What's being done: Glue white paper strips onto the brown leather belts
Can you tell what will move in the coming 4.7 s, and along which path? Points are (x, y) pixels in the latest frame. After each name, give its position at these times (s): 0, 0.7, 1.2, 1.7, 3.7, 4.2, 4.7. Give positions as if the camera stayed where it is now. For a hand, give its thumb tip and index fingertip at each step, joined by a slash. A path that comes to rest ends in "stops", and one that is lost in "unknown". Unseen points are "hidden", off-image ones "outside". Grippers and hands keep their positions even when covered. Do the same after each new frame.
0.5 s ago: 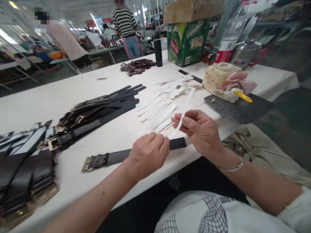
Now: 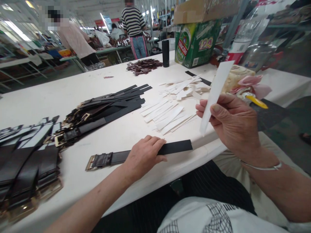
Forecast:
dark leather belt with gold buckle: (141, 153) (143, 150) (143, 149) (144, 149) (147, 151) outside hidden
white paper strip: (215, 96) (166, 140) (161, 143) (161, 142) (171, 143) outside hidden
dark leather belt with gold buckle: (96, 124) (96, 124) (96, 124) (96, 124) (96, 124) (96, 124) (105, 120)
left hand: (165, 160)/(164, 143) (122, 155)/(133, 150) (136, 155)/(145, 150) (137, 154)/(146, 149) (135, 162)/(132, 149) outside (88, 136)/(86, 130)
right hand: (210, 107)/(212, 99) (176, 141)/(165, 140) (168, 144)/(161, 145) (168, 143)/(161, 144) (189, 147)/(184, 146) unknown

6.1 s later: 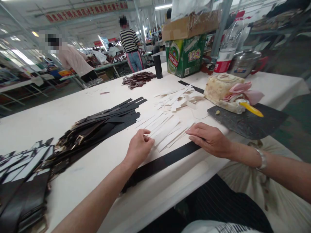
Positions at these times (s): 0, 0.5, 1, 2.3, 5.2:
dark leather belt with gold buckle: (156, 165) (156, 165) (166, 161) (160, 160) hidden
white paper strip: (164, 131) (183, 132) (181, 151) (176, 153) hidden
left hand: (153, 139)/(150, 133) (167, 151)/(158, 140) (158, 164)/(163, 163) (157, 165)/(168, 160) (86, 131)/(83, 130)
right hand: (191, 139)/(186, 135) (191, 119)/(193, 117) (187, 155)/(181, 154) (179, 156)/(178, 158) unknown

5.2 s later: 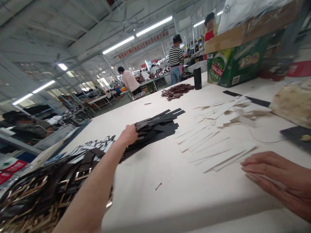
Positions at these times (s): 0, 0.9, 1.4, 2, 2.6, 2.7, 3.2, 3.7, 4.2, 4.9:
dark leather belt with gold buckle: (152, 122) (210, 181) (215, 180) (215, 180) (215, 180) (215, 180) (215, 180) (204, 179) (204, 180) (204, 177)
white paper strip: hidden (220, 158) (227, 151) (229, 153) (230, 147) (238, 149) (277, 123) (226, 181) (225, 180) (223, 179)
left hand: (139, 133)/(136, 131) (205, 172)/(196, 166) (205, 157)/(205, 159) (210, 160)/(211, 157) (210, 151)/(212, 153) (221, 156)/(221, 160) (214, 162)/(216, 156) (200, 180)/(204, 181) (200, 181)/(203, 178) (201, 183)/(210, 180)

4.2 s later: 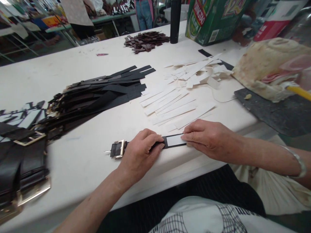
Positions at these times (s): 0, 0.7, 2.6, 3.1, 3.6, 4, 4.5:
dark leather belt with gold buckle: (165, 142) (165, 140) (167, 151) outside hidden hidden hidden
white paper strip: (184, 139) (182, 138) (195, 146) hidden hidden hidden hidden
dark leather belt with gold buckle: hidden hidden hidden hidden (97, 103) (91, 92) (168, 128)
left hand: (161, 144)/(164, 141) (162, 146)/(171, 141) (147, 160)/(132, 146) outside (75, 117)/(80, 114) (58, 101)/(65, 98) (135, 135)/(140, 123)

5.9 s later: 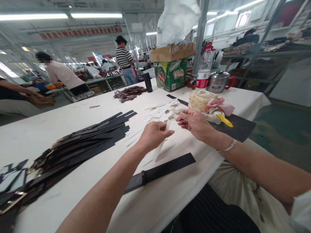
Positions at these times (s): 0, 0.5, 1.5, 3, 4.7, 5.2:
dark leather belt with gold buckle: (148, 176) (148, 176) (147, 177) (148, 176) (162, 180) outside
white paper strip: (162, 139) (166, 156) (164, 169) (164, 169) (175, 175) outside
left hand: (174, 132)/(169, 135) (146, 141)/(149, 133) (143, 184)/(147, 177) (146, 184)/(150, 177) (145, 205)/(136, 184) outside
right hand: (176, 116)/(178, 116) (164, 142)/(160, 153) (171, 172)/(166, 173) (173, 168)/(171, 171) unknown

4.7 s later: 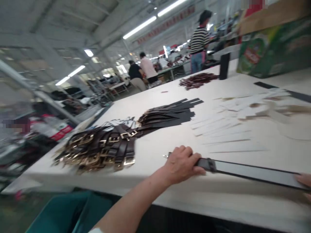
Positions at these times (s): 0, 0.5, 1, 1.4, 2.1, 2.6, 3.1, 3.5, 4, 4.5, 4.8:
dark leather belt with gold buckle: (228, 168) (111, 118) hidden hidden hidden hidden hidden hidden hidden hidden hidden
white paper strip: (255, 173) (119, 105) hidden hidden hidden hidden hidden hidden hidden hidden hidden
dark leather belt with gold buckle: hidden hidden (158, 125) (160, 121) (212, 159) (208, 158) (208, 158) (211, 160) (212, 161) (211, 160) (210, 158)
white paper strip: hidden hidden hidden hidden (229, 145) (235, 138) (278, 130) (239, 156) (232, 161) (231, 160) (228, 159)
left hand: (207, 176)/(198, 157) (104, 116)/(105, 121) (151, 131)/(150, 126) (152, 121)/(148, 116) (213, 154)/(207, 147) (215, 138)/(210, 142) (248, 158)/(243, 154) (205, 157)/(209, 156) (208, 161)/(213, 159) (208, 161)/(214, 159) (208, 162)/(219, 160)

